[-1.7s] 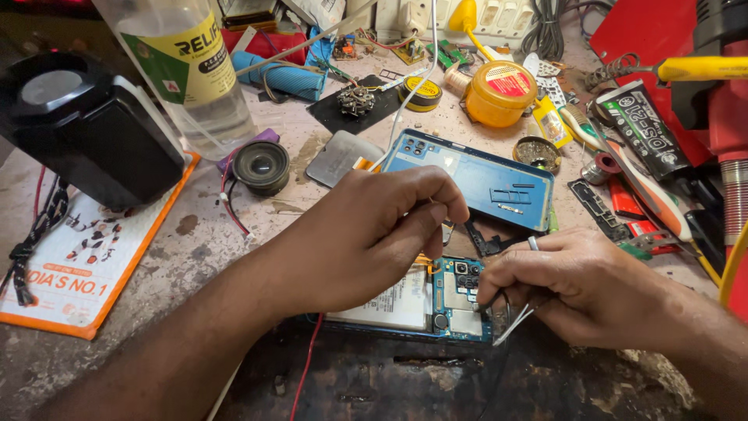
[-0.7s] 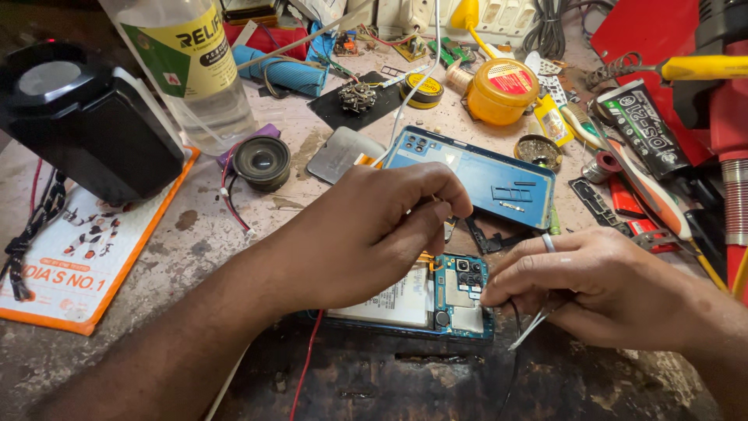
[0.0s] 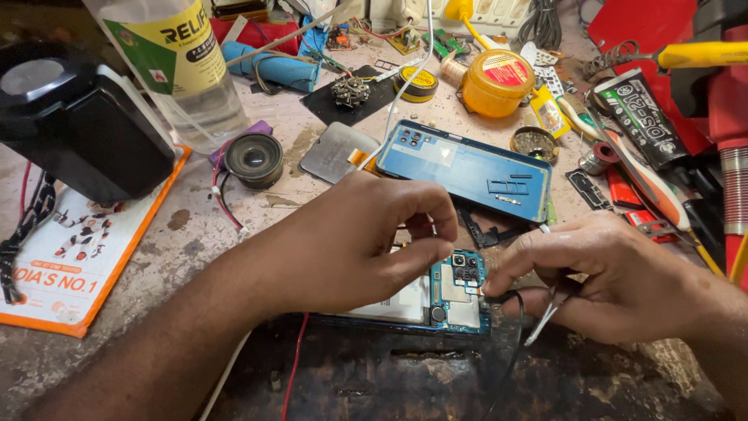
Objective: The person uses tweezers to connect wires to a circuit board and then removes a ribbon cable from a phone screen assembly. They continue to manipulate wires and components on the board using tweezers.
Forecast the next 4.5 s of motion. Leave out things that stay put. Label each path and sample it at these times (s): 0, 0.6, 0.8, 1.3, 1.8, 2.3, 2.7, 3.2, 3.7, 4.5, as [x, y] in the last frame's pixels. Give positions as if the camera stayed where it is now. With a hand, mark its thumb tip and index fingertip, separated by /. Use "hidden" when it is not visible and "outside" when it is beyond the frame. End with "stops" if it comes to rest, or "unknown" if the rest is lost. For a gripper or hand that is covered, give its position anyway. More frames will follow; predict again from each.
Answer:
metal tweezers: [546, 317] [531, 327] [528, 322] [529, 304] [530, 307] [522, 301] [519, 303] [509, 303] [508, 293] [669, 147]
red wire lead: [297, 353] [313, 350] [321, 352] [324, 339] [340, 352] [341, 347] [308, 357] [312, 360] [326, 367] [333, 373]
black wire lead: [519, 339] [505, 346] [504, 346] [507, 337] [500, 340] [494, 337] [501, 340] [498, 344] [505, 342] [495, 338]
left hand: [453, 251]/[450, 236] [429, 204]/[455, 221] [432, 216]/[464, 225] [438, 184]/[463, 183] [455, 249]/[460, 239] [446, 219]/[476, 201] [449, 255]/[453, 247] [447, 270]/[458, 247] [467, 318]/[479, 243] [467, 298]/[482, 234]
right hand: [522, 307]/[499, 290] [509, 318]/[483, 310] [530, 307]/[488, 307] [517, 302]/[488, 292] [501, 308]/[480, 287] [499, 295]/[480, 284] [512, 299]/[484, 292] [531, 300]/[481, 295] [525, 306]/[484, 296] [611, 200]/[596, 183]

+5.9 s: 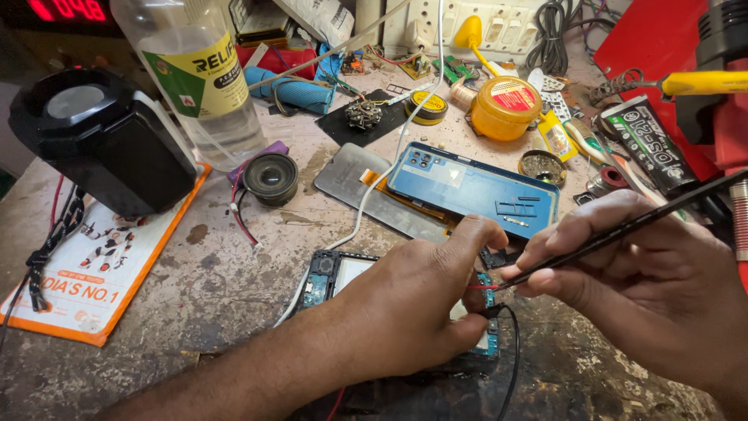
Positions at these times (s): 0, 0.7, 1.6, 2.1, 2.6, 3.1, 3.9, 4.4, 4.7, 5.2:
metal tweezers: [625, 228] [622, 263] [686, 333] [605, 279] [588, 260] [583, 248] [527, 243] [534, 230] [526, 240] [523, 243]
red wire lead: [339, 401] [348, 400] [532, 375] [484, 396] [490, 383] [477, 385] [450, 359] [453, 352] stops
black wire lead: [517, 357] [522, 359] [523, 329] [414, 322] [414, 356] [413, 384] [420, 378] [424, 382] [422, 384] hidden
left hand: [479, 319]/[495, 242] [478, 327]/[497, 248] [486, 380]/[467, 294] [467, 220]/[480, 202] [439, 341]/[452, 330] [429, 329]/[445, 318] [435, 339]/[447, 323] [429, 344]/[449, 328] [428, 348]/[452, 323] [438, 352]/[452, 323]
right hand: [556, 279]/[572, 237] [561, 284]/[577, 262] [693, 345]/[722, 301] [585, 348]/[601, 343] [560, 322]/[567, 313] [547, 310]/[553, 300] [492, 280]/[504, 259] [495, 270]/[507, 251] [491, 280]/[504, 260] [484, 282]/[497, 262]

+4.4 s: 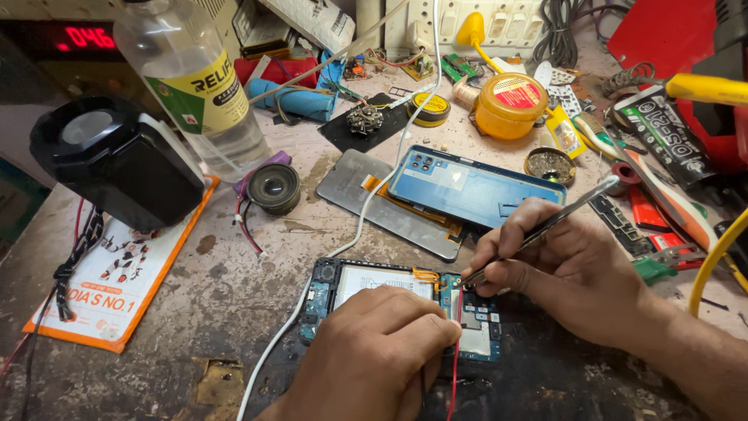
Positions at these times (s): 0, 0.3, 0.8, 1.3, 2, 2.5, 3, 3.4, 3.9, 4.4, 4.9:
metal tweezers: [538, 232] [530, 242] [526, 244] [525, 245] [523, 247] [518, 249] [513, 246] [510, 246] [510, 256] [510, 261] [504, 263]
red wire lead: [456, 357] [455, 360] [458, 359] [458, 361] [459, 363] [459, 361] [457, 358] [466, 363] [466, 362] [463, 354] [468, 340]
black wire lead: [423, 388] [422, 391] hidden hidden hidden hidden [421, 387] [429, 383] [430, 381] [416, 384] [431, 367]
left hand: [429, 350]/[448, 334] [428, 354]/[451, 329] [438, 357]/[452, 329] [441, 355]/[452, 327] [441, 357]/[453, 329] [442, 358]/[451, 331] [439, 344]/[443, 330] [442, 349]/[442, 343] [445, 352]/[438, 343] [447, 348]/[429, 341] [453, 337]/[435, 334]
right hand: [498, 273]/[510, 253] [494, 284]/[507, 263] [487, 285]/[500, 265] [490, 286]/[501, 265] [489, 288]/[498, 269] [482, 294]/[487, 274] [475, 290]/[483, 270] [469, 292]/[476, 278] [472, 297]/[475, 296] [473, 295]/[472, 279] [474, 299]/[478, 299]

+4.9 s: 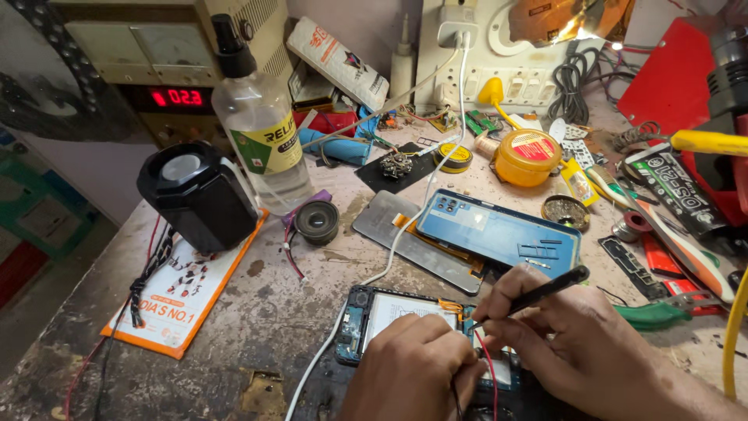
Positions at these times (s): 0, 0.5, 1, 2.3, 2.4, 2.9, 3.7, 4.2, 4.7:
metal tweezers: [526, 299] [514, 301] [516, 297] [554, 269] [544, 275] [534, 282] [536, 282] [531, 284] [520, 283]
red wire lead: [492, 372] [487, 374] [483, 365] [474, 373] [475, 377] [476, 381] [479, 382] [478, 353] [472, 336]
black wire lead: [456, 398] [445, 393] [440, 380] [440, 390] [442, 404] [442, 411] [446, 411] hidden hidden
left hand: [477, 369]/[460, 364] [474, 371]/[459, 362] [468, 371]/[450, 366] [473, 372]/[458, 365] [474, 379]/[465, 365] [474, 378]/[464, 365] [476, 377]/[463, 367] [477, 371]/[460, 366] [460, 367]/[450, 357]
right hand: [498, 333]/[501, 333] [496, 335]/[498, 335] [491, 329]/[490, 320] [516, 308]/[522, 288] [504, 312]/[512, 293] [501, 321]/[509, 301] [505, 319]/[510, 301] [499, 321]/[506, 300] [488, 320]/[498, 299]

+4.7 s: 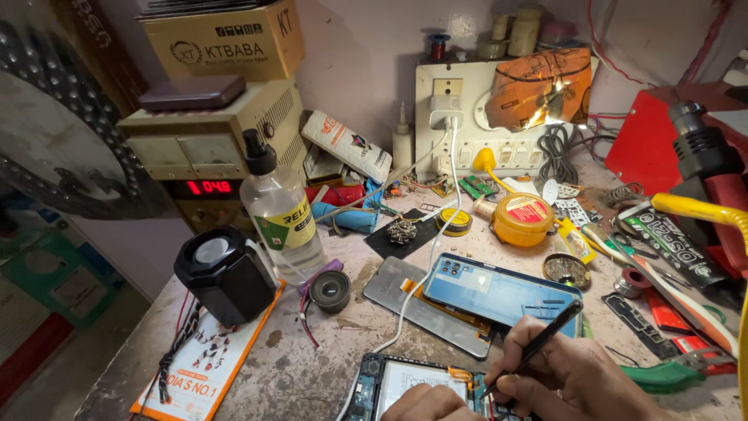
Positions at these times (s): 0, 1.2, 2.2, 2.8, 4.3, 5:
red wire lead: [491, 406] [495, 414] outside outside outside [493, 415]
right hand: [506, 387]/[514, 364] [502, 389]/[513, 382] stops

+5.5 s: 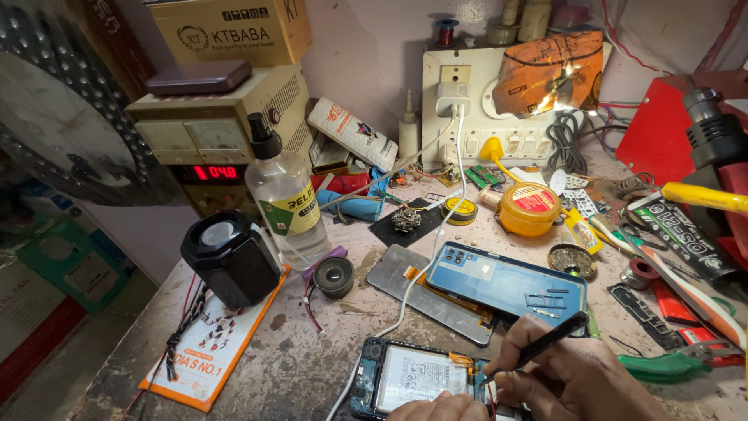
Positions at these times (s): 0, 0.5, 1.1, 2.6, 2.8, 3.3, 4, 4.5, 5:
red wire lead: [491, 402] [492, 417] [494, 420] [491, 409] [492, 413] outside outside [491, 403] outside

